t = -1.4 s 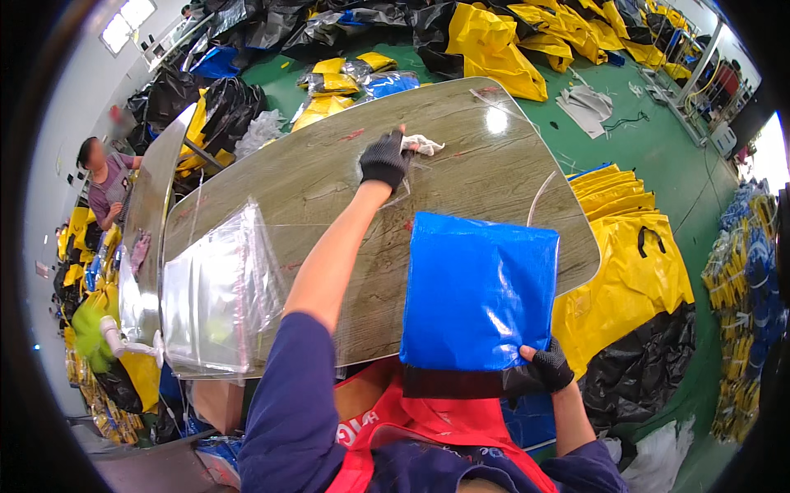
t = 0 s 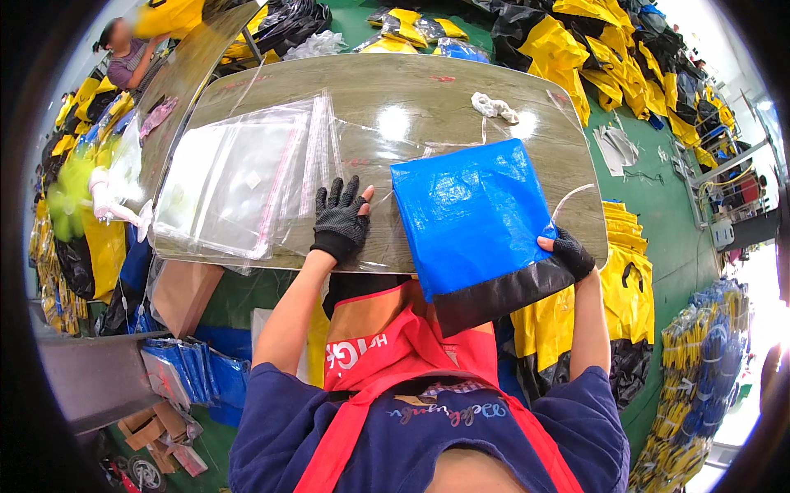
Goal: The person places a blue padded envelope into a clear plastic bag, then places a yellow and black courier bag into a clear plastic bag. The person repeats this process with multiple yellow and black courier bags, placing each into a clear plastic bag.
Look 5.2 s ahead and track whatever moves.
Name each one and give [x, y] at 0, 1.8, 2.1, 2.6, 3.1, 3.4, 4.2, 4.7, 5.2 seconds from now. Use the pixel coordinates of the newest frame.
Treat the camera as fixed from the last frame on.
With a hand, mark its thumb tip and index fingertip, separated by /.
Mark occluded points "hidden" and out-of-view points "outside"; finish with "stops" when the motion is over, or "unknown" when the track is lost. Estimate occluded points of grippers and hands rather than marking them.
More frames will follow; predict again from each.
folded blue and black bag: [479, 234] [394, 304] [395, 302] [395, 309] [397, 309] [398, 308] [404, 314] [407, 319] [398, 319]
clear plastic bag: [352, 191] [405, 189] [418, 190] [409, 208] [408, 219] [405, 227] [410, 249] [418, 277] [405, 280]
left hand: [368, 208]/[370, 187] [333, 247]/[319, 215] [336, 236]/[338, 217] [345, 273]/[338, 262] [344, 305]/[349, 292] [350, 332]/[339, 318] [357, 343]/[344, 337] [368, 332]/[364, 306] [331, 324]/[356, 305]
right hand: [540, 239]/[529, 225] [474, 220]/[470, 227] [485, 240]/[471, 240] [463, 248]/[465, 253] [453, 313]/[456, 305] [460, 339]/[467, 341] [458, 358]/[464, 342] [459, 338]/[459, 309] [450, 328]/[452, 304]

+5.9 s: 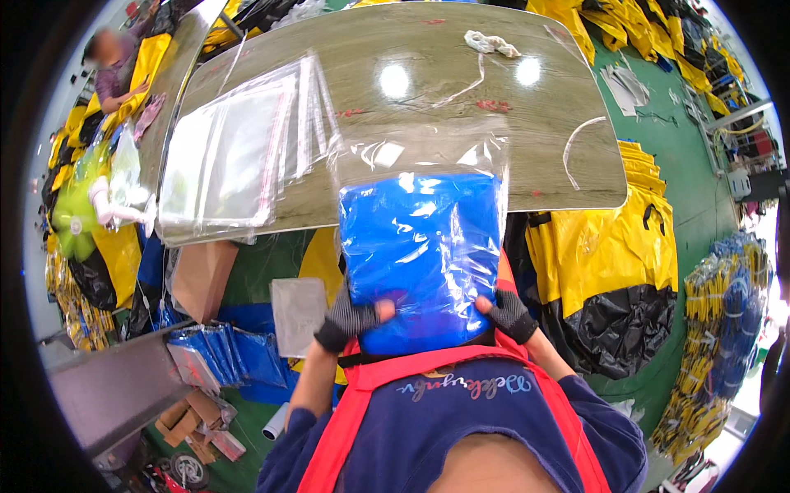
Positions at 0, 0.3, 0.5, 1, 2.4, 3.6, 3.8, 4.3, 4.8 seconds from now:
folded blue and black bag: [420, 265] [401, 266] [413, 271] [417, 265] [422, 45] [426, 211] [421, 239] [437, 250] [440, 245]
clear plastic bag: [420, 228] [403, 236] [411, 240] [417, 256] [424, 41] [428, 175] [422, 219] [437, 227] [441, 223]
left hand: [383, 300]/[365, 253] [352, 287]/[358, 258] [373, 292]/[363, 256] [383, 324]/[366, 295] [489, 238]/[483, 224] [100, 220]/[145, 153] [317, 124]/[333, 122] [350, 113]/[365, 114] [366, 110]/[373, 106]
right hand: [475, 301]/[476, 273] [456, 291]/[460, 256] [481, 260]/[470, 243] [476, 304]/[473, 268] [558, 118]/[541, 100] unknown

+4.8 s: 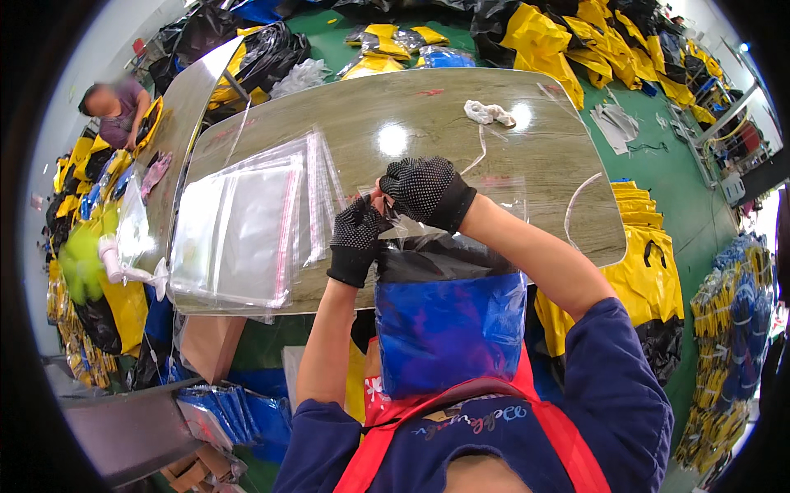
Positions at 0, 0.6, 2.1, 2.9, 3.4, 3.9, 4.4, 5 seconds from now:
folded blue and black bag: [449, 314] [426, 312] [431, 54] stops
clear plastic bag: [449, 293] [423, 293] [432, 54] stops
yellow and black courier bag: [642, 302] [642, 302] [652, 304] [517, 249] [463, 253] [396, 219] [452, 231] [429, 234]
left hand: [377, 200]/[382, 193] [338, 195]/[348, 200] [455, 100]/[485, 130] [269, 229]/[268, 224] [308, 140]/[334, 169] [223, 215]/[217, 206] [248, 198]/[236, 199] [458, 285]/[466, 235]
right hand: [386, 198]/[387, 192] [483, 173]/[477, 180] [627, 272]/[630, 258] [592, 256]/[600, 240] [625, 238]/[628, 230] [628, 175]/[633, 190] [628, 206]/[629, 196] [544, 109]/[547, 104]

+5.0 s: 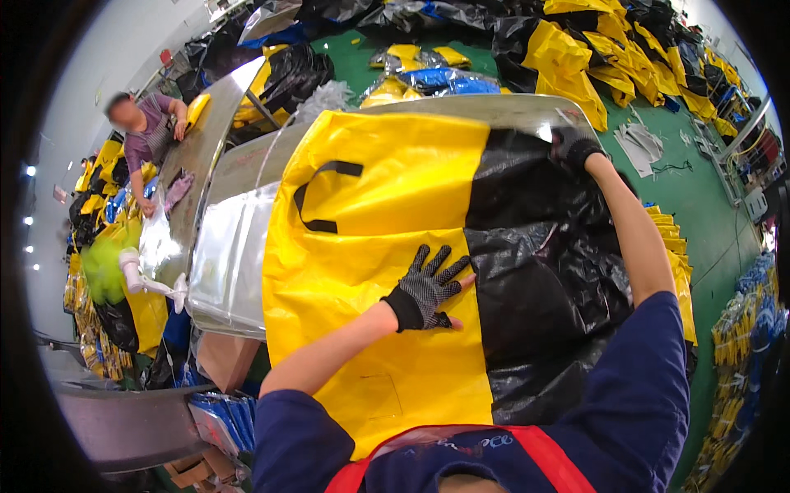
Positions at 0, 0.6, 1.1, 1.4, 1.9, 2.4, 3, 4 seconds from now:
yellow and black courier bag: [438, 271] [450, 331] [463, 355] [453, 345] [461, 317] [437, 309] [414, 307] [455, 293]
left hand: [462, 325]/[474, 275] [401, 291]/[408, 269] [261, 257]/[261, 232] [444, 325]/[451, 277] [495, 349]/[516, 314] [260, 355]/[244, 328] [264, 351]/[249, 338] [493, 289]/[492, 248]
right hand: [560, 138]/[564, 132] [577, 353]/[572, 346] [587, 363]/[580, 316] [540, 313]/[557, 261] [537, 342]/[539, 331] [531, 251]/[535, 248] [547, 242]/[554, 239] [532, 249]/[542, 236]

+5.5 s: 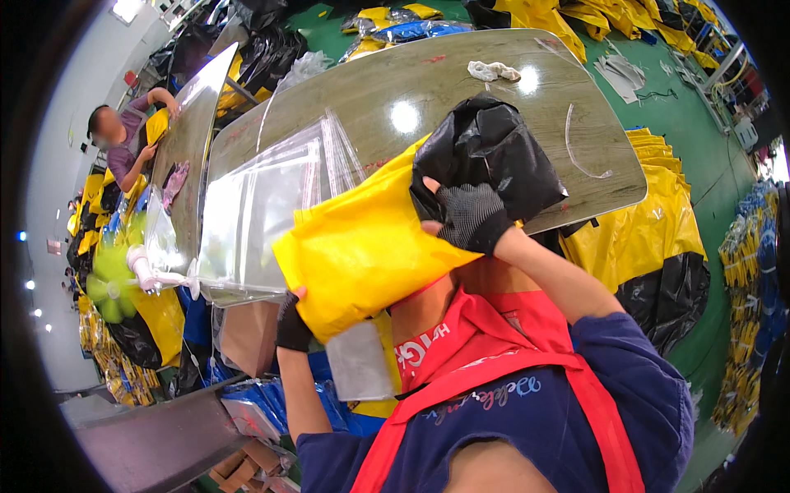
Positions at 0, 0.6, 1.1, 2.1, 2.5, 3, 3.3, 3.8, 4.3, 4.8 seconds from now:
yellow and black courier bag: [413, 222] [462, 186] [469, 190] [506, 169] [529, 195] [538, 209] [544, 203] [537, 194] [504, 243] [451, 295]
clear plastic bag: hidden hidden hidden [269, 212] [269, 212] [269, 212] [264, 229] [399, 209] [401, 192] [391, 168]
left hand: [304, 287]/[313, 270] [480, 152]/[453, 112] [508, 191]/[509, 142] [396, 199]/[457, 180] [482, 217]/[474, 198] [468, 88]/[466, 88] [294, 226]/[283, 200] [412, 208]/[408, 190] [399, 195]/[405, 181] [412, 256]/[414, 225]
right hand: [431, 225]/[437, 187] [420, 252]/[412, 233] [443, 259]/[436, 244] [553, 196]/[547, 194] [572, 212]/[562, 204] [587, 220]/[580, 209] [592, 214]/[582, 209] [588, 202]/[575, 204] [554, 235]/[544, 227] [457, 201]/[460, 201]

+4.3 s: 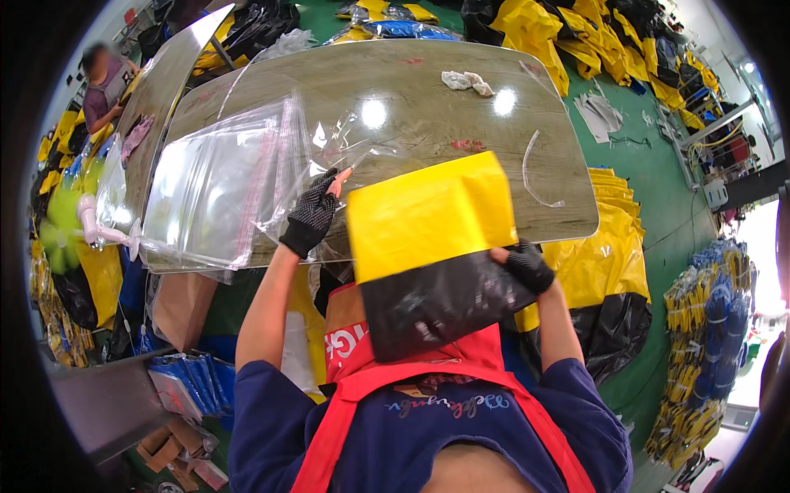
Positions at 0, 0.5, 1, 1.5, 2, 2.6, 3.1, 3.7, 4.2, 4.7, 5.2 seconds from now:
yellow and black courier bag: [438, 253] [376, 297] [378, 293] [375, 295] [401, 308] [409, 308] [400, 311] [417, 310] [405, 309] [403, 308] [398, 316]
clear plastic bag: [339, 185] [333, 159] [404, 139] [404, 156] [398, 194] [423, 224] [404, 245] [412, 244] [404, 252] [404, 255] [403, 272]
left hand: [340, 188]/[349, 176] [342, 252]/[348, 221] [320, 247]/[327, 220] [317, 249]/[322, 240] [346, 304]/[343, 293] [362, 359]/[366, 332] [349, 305]/[343, 285] [370, 324]/[366, 301] [363, 363]/[363, 349] [369, 362]/[358, 330] [349, 298]/[354, 283]
right hand: [490, 253]/[481, 243] [396, 204]/[400, 204] [454, 247]/[444, 239] [460, 243]/[458, 245] [459, 295]/[461, 297] [456, 362]/[455, 336] [456, 321]/[452, 300] [471, 316]/[463, 296] [454, 346]/[455, 334] [458, 339]/[454, 327] [454, 317]/[446, 290]

